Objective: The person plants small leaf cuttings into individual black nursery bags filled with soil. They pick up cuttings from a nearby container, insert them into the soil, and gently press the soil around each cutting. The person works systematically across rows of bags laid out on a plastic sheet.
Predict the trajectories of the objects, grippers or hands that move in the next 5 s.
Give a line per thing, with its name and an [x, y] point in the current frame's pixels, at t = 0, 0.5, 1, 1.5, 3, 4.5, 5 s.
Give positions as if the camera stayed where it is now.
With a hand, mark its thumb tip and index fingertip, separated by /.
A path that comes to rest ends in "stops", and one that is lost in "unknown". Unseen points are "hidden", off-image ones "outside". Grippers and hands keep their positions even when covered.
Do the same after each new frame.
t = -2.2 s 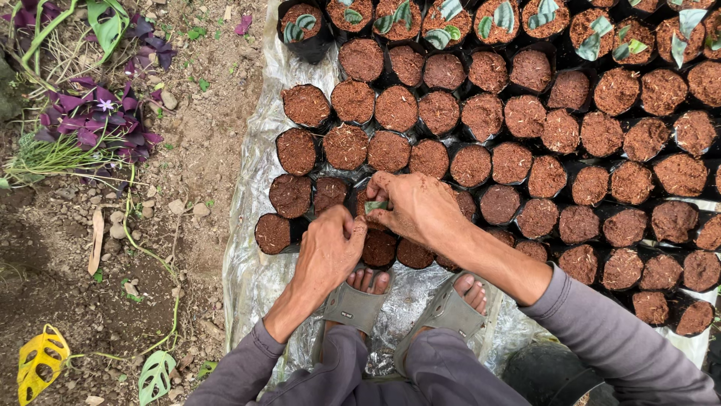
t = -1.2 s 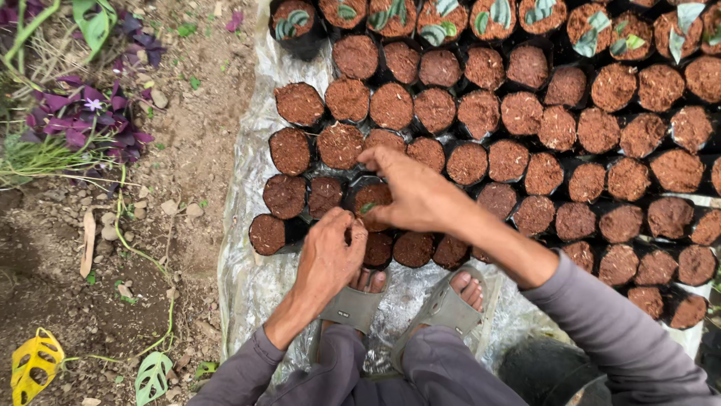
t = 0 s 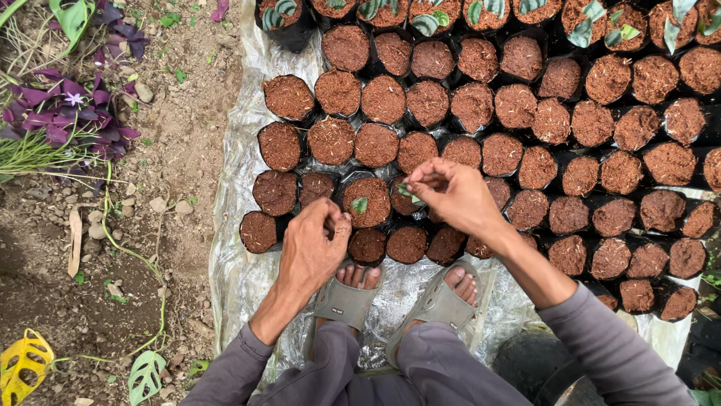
small green leaf cutting: [407, 191] [377, 187] [371, 186] [364, 185] [365, 189] [365, 198] [365, 198]
left hand: [345, 218]/[334, 220] [356, 211]/[343, 177] [353, 211]/[344, 179] [345, 194]/[341, 176] [355, 215]/[344, 184] [353, 209]/[343, 191] [356, 218]/[343, 187]
right hand: [415, 188]/[413, 182] [383, 191]/[378, 179] [366, 196]/[364, 183] [363, 196]/[362, 167] [360, 201]/[361, 168] [380, 202]/[364, 184] [425, 168]/[415, 155]

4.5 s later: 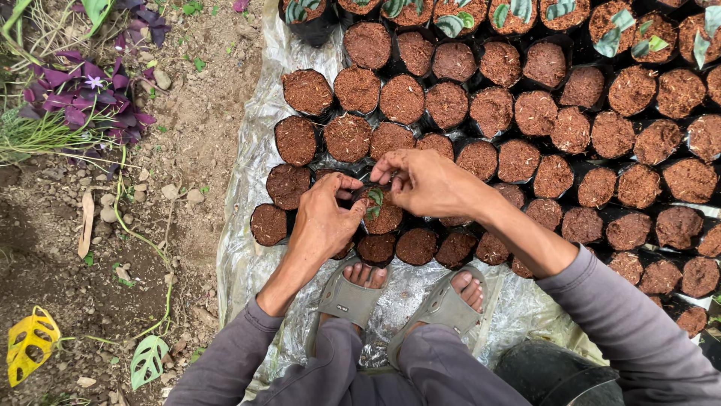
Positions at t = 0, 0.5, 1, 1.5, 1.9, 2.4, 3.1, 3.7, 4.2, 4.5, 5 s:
black nursery bag of soil: [377, 209] [375, 207] [379, 204] [381, 205] [379, 196] [386, 199] [393, 198] [391, 199] stops
small green leaf cutting: [373, 211] [373, 211] [373, 211] [373, 211] [377, 198] [383, 201] [389, 202] [387, 203] [386, 203] stops
small green leaf cutting: hidden [423, 188] [423, 188] [414, 207] hidden hidden hidden [403, 199] [400, 198] stops
left hand: [363, 204]/[354, 185] [366, 214]/[354, 181] [371, 229]/[362, 174] [371, 235]/[369, 161] [387, 224]/[359, 167] [383, 228]/[366, 173] [385, 229]/[371, 175] [386, 226]/[369, 173] [386, 226]/[369, 173] [385, 228]/[371, 176] [385, 226]/[365, 166]
right hand: [391, 198]/[376, 180] [439, 166]/[429, 153] [437, 204]/[432, 185] [425, 210]/[410, 202] [420, 205]/[397, 193] [413, 201]/[400, 185] [407, 196]/[416, 146] [407, 199]/[404, 160] [403, 195]/[401, 166] [400, 198]/[405, 165] [401, 201]/[399, 171]

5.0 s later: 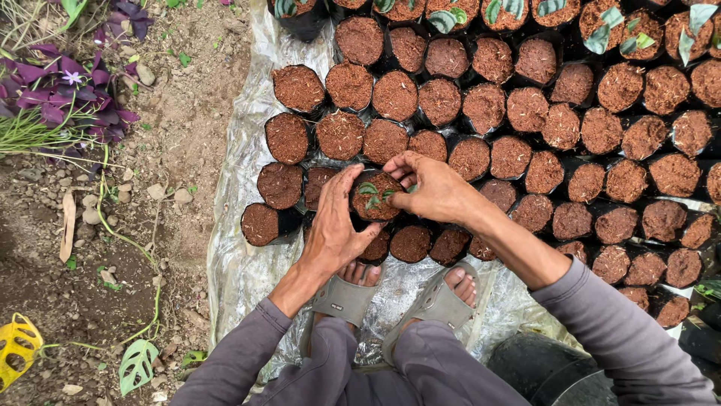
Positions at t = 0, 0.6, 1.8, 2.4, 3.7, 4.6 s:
black nursery bag of soil: [377, 196] [272, 23] [297, 9] [296, 4] [290, 32] [290, 32]
black nursery bag of soil: [359, 41] [359, 41] [359, 41] [359, 41] [409, 73] [377, 195]
small green leaf cutting: [372, 202] [255, 27] [284, 7] stops
small green leaf cutting: [367, 188] [238, 2] outside stops
small green leaf cutting: [386, 196] [286, 13] [307, 15] stops
small green leaf cutting: hidden [423, 172] [423, 172] [423, 172] [413, 178] [389, 188]
left hand: [377, 227]/[356, 166] [307, 70]/outside outside outside [337, 67]/[325, 74] [349, 191]/[343, 178]
right hand: [393, 201]/[390, 171] [461, 171]/[452, 146] [458, 185]/[448, 163] [463, 181]/[450, 160] [416, 190]/[420, 177] [397, 199]/[392, 187]

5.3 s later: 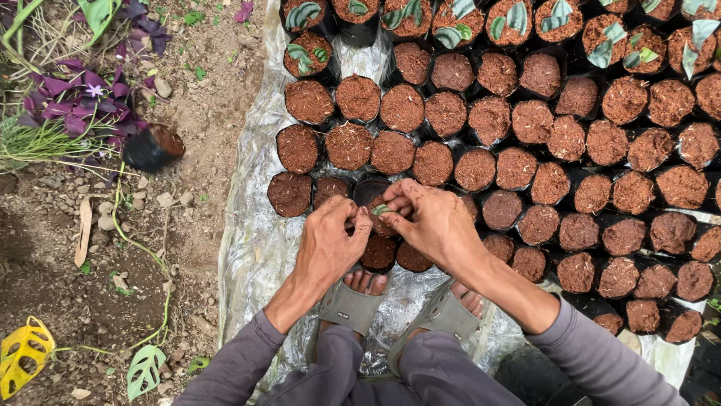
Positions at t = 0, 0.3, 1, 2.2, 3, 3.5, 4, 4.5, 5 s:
black nursery bag of soil: [379, 211] [377, 210] [375, 206] [383, 208] [387, 213] [393, 220] stops
small green leaf cutting: [381, 210] [378, 208] hidden [390, 222] stops
small green leaf cutting: hidden hidden hidden [433, 205] [402, 198] [397, 207] [401, 203] [401, 204] [397, 207]
left hand: [362, 215]/[352, 218] [361, 213]/[353, 216] [364, 215]/[355, 215] [377, 223]/[354, 222] [375, 218]/[360, 200] [386, 203]/[390, 184] [385, 202]/[388, 183] [383, 202]/[386, 185] [382, 206]/[387, 189]
right hand: [386, 218]/[391, 197] [388, 215]/[392, 195] [379, 210]/[384, 166] [441, 212]/[433, 193] [408, 208]/[412, 200] [406, 213]/[414, 204] [410, 207]/[414, 197] [406, 214]/[414, 199] [399, 210]/[419, 177]

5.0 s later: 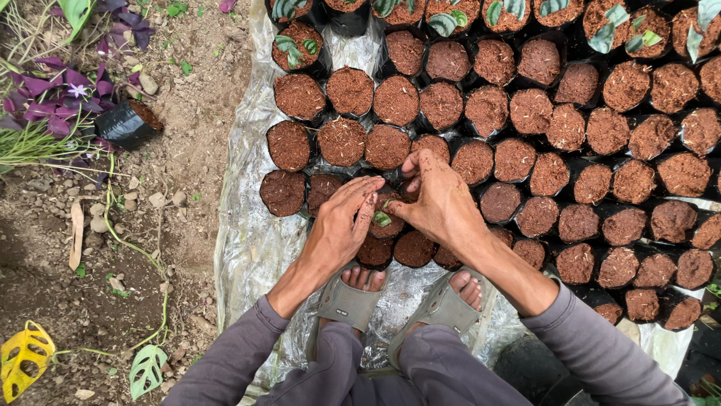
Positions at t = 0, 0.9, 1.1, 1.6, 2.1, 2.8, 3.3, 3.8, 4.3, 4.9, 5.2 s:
black nursery bag of soil: [383, 212] [382, 215] [381, 215] [374, 217] [337, 50] [358, 24] stops
black nursery bag of soil: [127, 124] [127, 124] [127, 124] [127, 124] [127, 124] [127, 124] [127, 124] [115, 109] [119, 115] [269, 221] [280, 224]
small green leaf cutting: [382, 219] [382, 219] [382, 219] [373, 228] [329, 58] [354, 29] stops
small green leaf cutting: [389, 200] [383, 206] [382, 206] [380, 215] [339, 38] [364, 16] stops
left hand: [372, 200]/[377, 182] [367, 198]/[373, 181] [369, 199]/[374, 183] [357, 214]/[348, 190] [294, 46]/[304, 30] [316, 8]/[308, 20] [121, 33]/[110, 41] [123, 104]/[102, 109] [120, 118]/[95, 119] [250, 235]/[252, 225] [259, 231]/[265, 220]
right hand: [390, 203]/[409, 169] [388, 209]/[388, 189] [387, 206]/[389, 186] [400, 218]/[392, 192] [428, 195]/[418, 180] [436, 202]/[425, 188] [450, 199]/[440, 203] [444, 215]/[437, 209] [437, 211]/[433, 204] [430, 214]/[427, 209] [427, 210]/[424, 205]

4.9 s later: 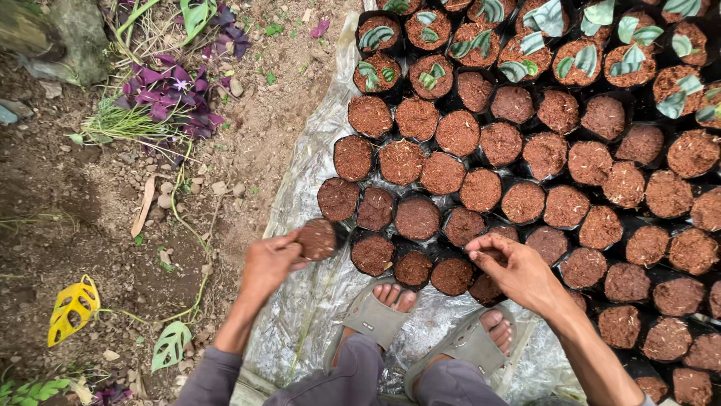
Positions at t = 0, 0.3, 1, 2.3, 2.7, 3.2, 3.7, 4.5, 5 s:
black nursery bag of soil: [319, 239] [328, 244] [336, 240] [326, 237] [326, 237] [326, 237] [326, 237] hidden hidden
black nursery bag of soil: [474, 91] [474, 91] [474, 91] [466, 88] [491, 80] [501, 202] [507, 232] [482, 227] hidden
left hand: [298, 248]/[302, 240] [306, 247]/[313, 239] [343, 252]/[318, 218] [294, 219]/[300, 206] [306, 217]/[303, 200] [469, 245]/[472, 176] [476, 239]/[476, 195] [463, 211]/[478, 195] unknown
right hand: [476, 258]/[472, 253] [474, 252]/[471, 248] [466, 182]/[465, 176] [470, 103]/[467, 110] [513, 83]/[509, 84] [495, 251]/[497, 235] [520, 280]/[527, 263] outside outside

